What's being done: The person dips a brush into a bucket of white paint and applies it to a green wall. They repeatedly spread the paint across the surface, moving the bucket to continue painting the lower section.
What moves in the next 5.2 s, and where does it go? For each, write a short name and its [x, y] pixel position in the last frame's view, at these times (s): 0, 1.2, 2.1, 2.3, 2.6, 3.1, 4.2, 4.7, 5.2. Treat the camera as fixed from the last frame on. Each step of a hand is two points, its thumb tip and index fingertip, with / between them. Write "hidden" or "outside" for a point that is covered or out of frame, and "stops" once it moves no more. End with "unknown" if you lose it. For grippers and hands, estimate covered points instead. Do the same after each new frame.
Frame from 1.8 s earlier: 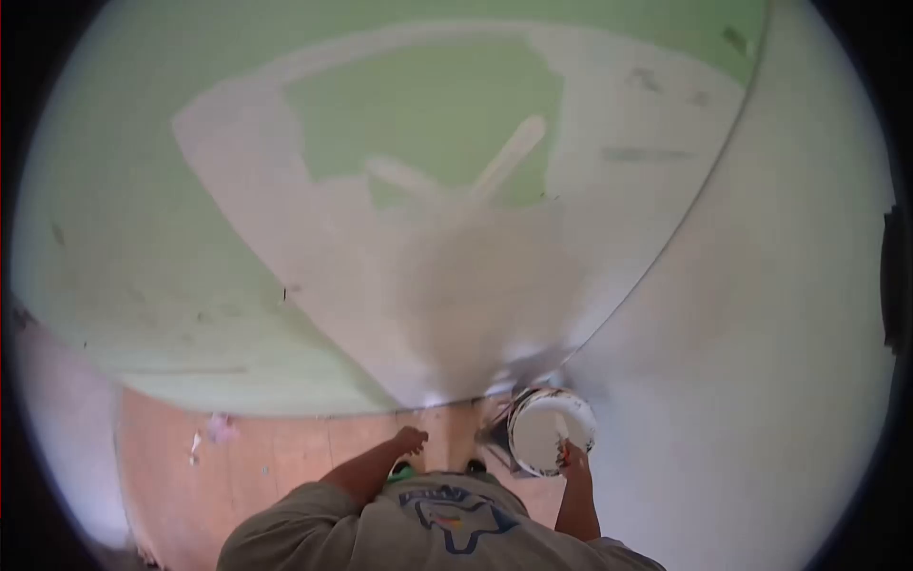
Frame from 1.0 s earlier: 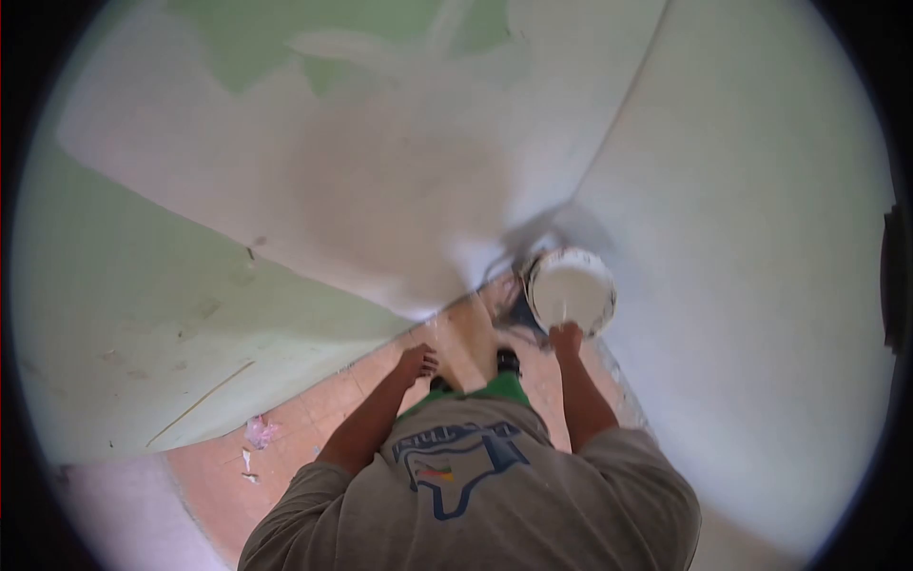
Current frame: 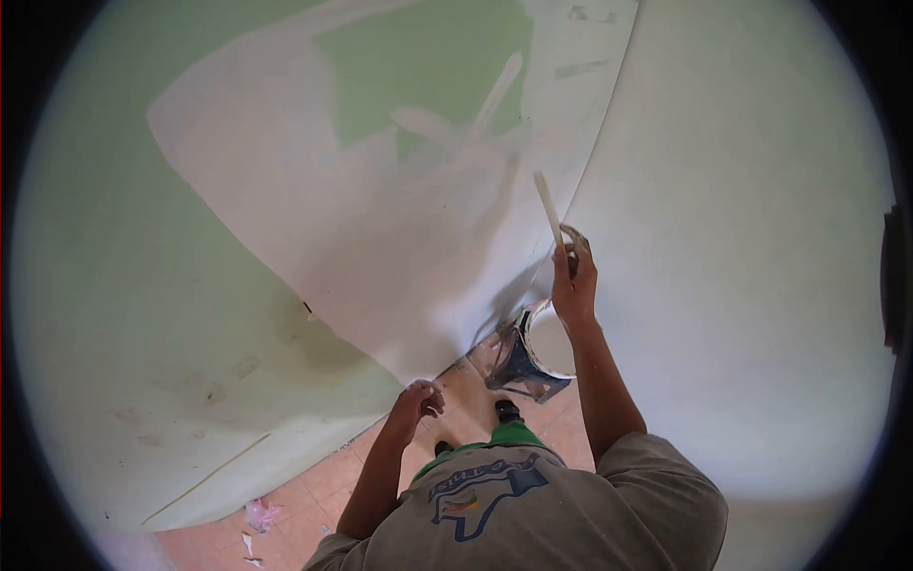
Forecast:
flat paintbrush: [553, 221] [568, 163] [549, 145] [560, 166] [559, 150] [571, 149] [558, 171] [547, 156] [556, 135]
left hand: [427, 388]/[436, 393] [477, 369]/[483, 371] [490, 375]/[496, 375] [485, 374]/[495, 376] [483, 382]/[492, 384] [484, 384]/[493, 385] [494, 374]/[501, 375] [493, 375]/[499, 377] [490, 381]/[498, 381]
right hand: [561, 249]/[566, 232] [579, 189]/[578, 173] [567, 183]/[565, 173] [574, 194]/[571, 188] [578, 185]/[574, 176] [589, 170]/[587, 166] [579, 186]/[573, 177] [563, 184]/[563, 183] [572, 153]/[567, 148]

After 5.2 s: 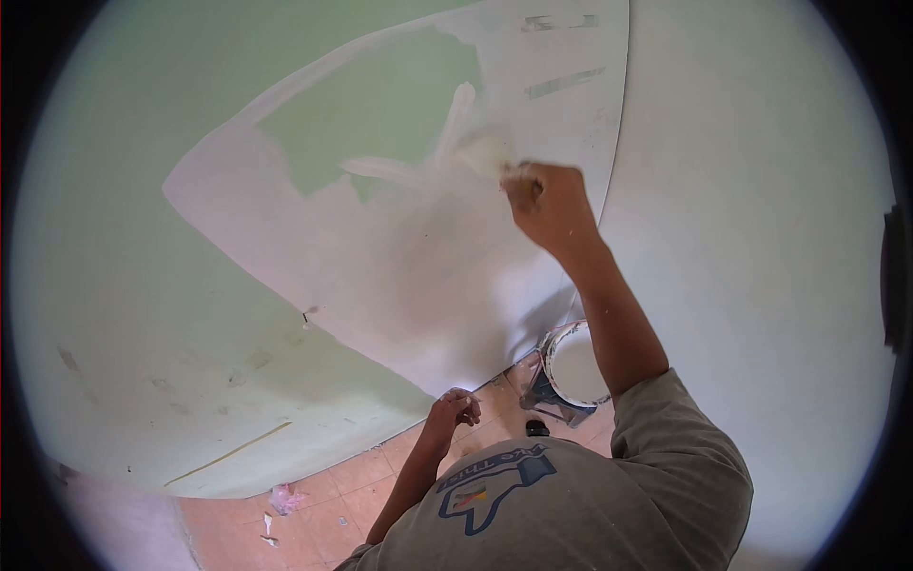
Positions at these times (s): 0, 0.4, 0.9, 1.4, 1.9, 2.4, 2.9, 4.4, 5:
flat paintbrush: [496, 164] [469, 196] [551, 360] [584, 376] [580, 385] [581, 378] [573, 355] [403, 227] [450, 299]
left hand: [464, 400]/[473, 401] [458, 404]/[466, 406] [481, 394]/[487, 398] [493, 396]/[499, 398] [485, 405]/[491, 404] [483, 403]/[490, 404] [483, 378]/[497, 397] [436, 417]/[444, 423] [440, 418]/[448, 424]
right hand: [515, 181]/[510, 176] [494, 230]/[488, 226] [554, 371]/[560, 358] [592, 377]/[591, 371] [586, 387]/[585, 381] [582, 377]/[585, 372] [584, 354]/[585, 363] [427, 262]/[415, 269] [460, 319]/[457, 338]

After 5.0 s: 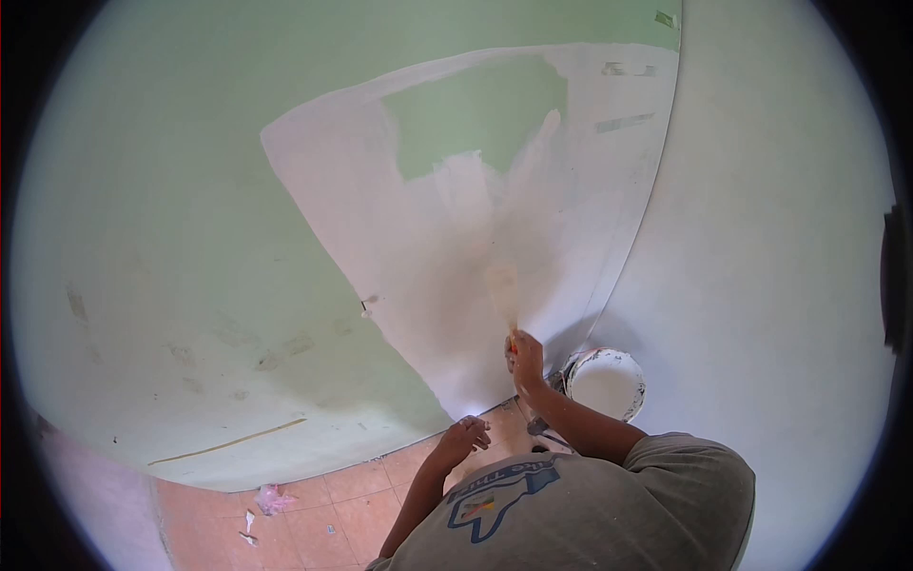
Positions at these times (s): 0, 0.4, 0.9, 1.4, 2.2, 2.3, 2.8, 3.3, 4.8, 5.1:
flat paintbrush: [506, 305] [508, 212] [529, 239] [533, 239] [527, 281] [541, 244] [539, 183] [547, 260] [586, 257] [592, 168]
left hand: [481, 421]/[485, 429] [486, 419]/[489, 427] [493, 419]/[498, 427] [501, 417]/[506, 424] unknown
right hand: [514, 325]/[508, 343] [517, 241]/[512, 264] [538, 270]/[538, 298] [546, 265]/[548, 295] [541, 304]/[540, 331] [556, 275]/[551, 301] [552, 213]/[552, 241] [558, 273]/[563, 298] [599, 280]/[600, 266] [602, 206]/[605, 189]

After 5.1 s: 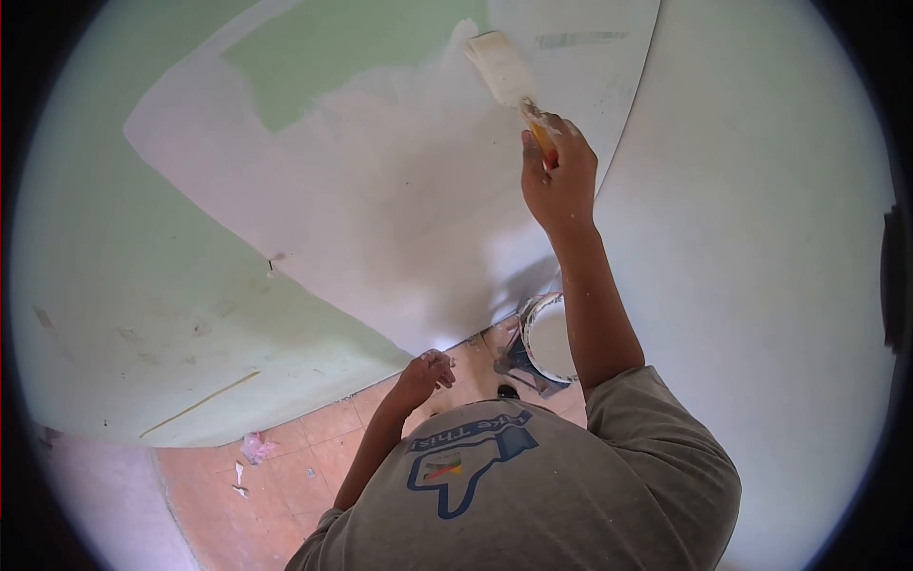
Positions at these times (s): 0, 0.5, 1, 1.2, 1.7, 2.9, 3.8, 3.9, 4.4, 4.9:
flat paintbrush: [516, 90] [509, 180] [479, 207] [488, 224] [421, 139] [406, 247] [321, 230] [351, 255] [293, 261] [454, 340]
left hand: [446, 360]/[451, 365] [428, 370]/[436, 376] [427, 365]/[435, 374] [428, 370]/[436, 378] [396, 361]/[424, 375] [377, 371]/[380, 381] [360, 394]/[361, 404] [359, 395]/[359, 404] [354, 388]/[360, 395] [375, 389]/[381, 397]
right hand: [530, 139]/[536, 118] [521, 222]/[526, 205] [492, 247]/[487, 221] [505, 260]/[500, 237] [430, 182]/[433, 170] [422, 282]/[424, 259] [340, 266]/[337, 253] [367, 289]/[362, 270] [308, 301]/[318, 278] [462, 350]/[467, 355]

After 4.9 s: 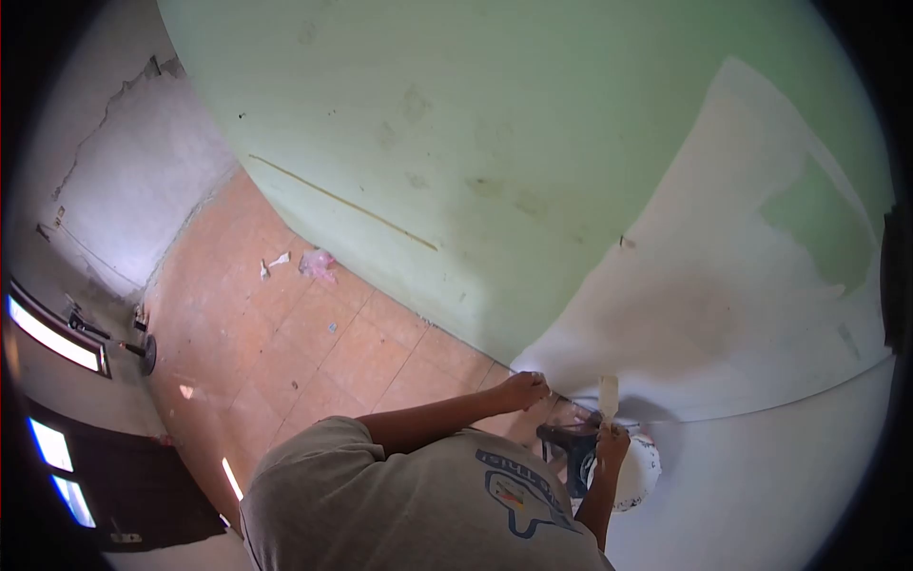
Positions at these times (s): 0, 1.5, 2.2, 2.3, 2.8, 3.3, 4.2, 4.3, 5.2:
flat paintbrush: [608, 410] [647, 476] [604, 482] [603, 482] [630, 478] [632, 459] [629, 395] [628, 393] [748, 279]
left hand: [550, 389]/[541, 397] [592, 450]/[589, 453] [585, 456]/[584, 461] [583, 455]/[581, 460] [589, 451]/[588, 456] [591, 442]/[585, 449] [539, 409]/[535, 417] [529, 406]/[526, 415] [504, 381]/[501, 392]
right hand: [605, 421]/[602, 427] [648, 482]/[650, 477] [603, 482]/[607, 482] [603, 482]/[607, 482] [642, 474]/[636, 479] [634, 472]/[630, 466] [626, 418]/[634, 414] [625, 416]/[633, 412] [725, 320]/[744, 308]

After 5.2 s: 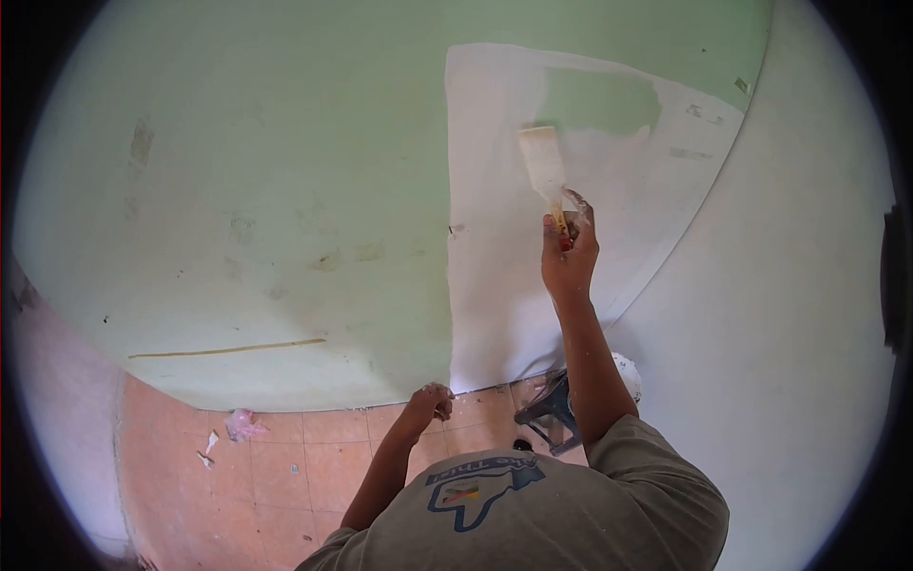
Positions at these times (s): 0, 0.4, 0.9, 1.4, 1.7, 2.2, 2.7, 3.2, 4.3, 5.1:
flat paintbrush: [549, 183] [541, 182] [547, 159] [553, 151] [555, 138] [570, 111] [567, 129] [600, 155] [590, 103] [565, 140]
left hand: [445, 389]/[450, 398] [440, 392]/[446, 399] [441, 393]/[447, 402] [437, 399]/[444, 406] [438, 401]/[444, 409] [449, 403]/[455, 411] [461, 402]/[468, 408] [473, 404]/[477, 411] unknown
right hand: [554, 220]/[562, 202] [545, 214]/[554, 194] [555, 202]/[561, 181] [564, 175]/[564, 154] [567, 170]/[566, 145] [582, 154]/[583, 128] [580, 179]/[582, 149] [608, 197]/[618, 170] [595, 158]/[599, 120] [576, 193]/[576, 155]

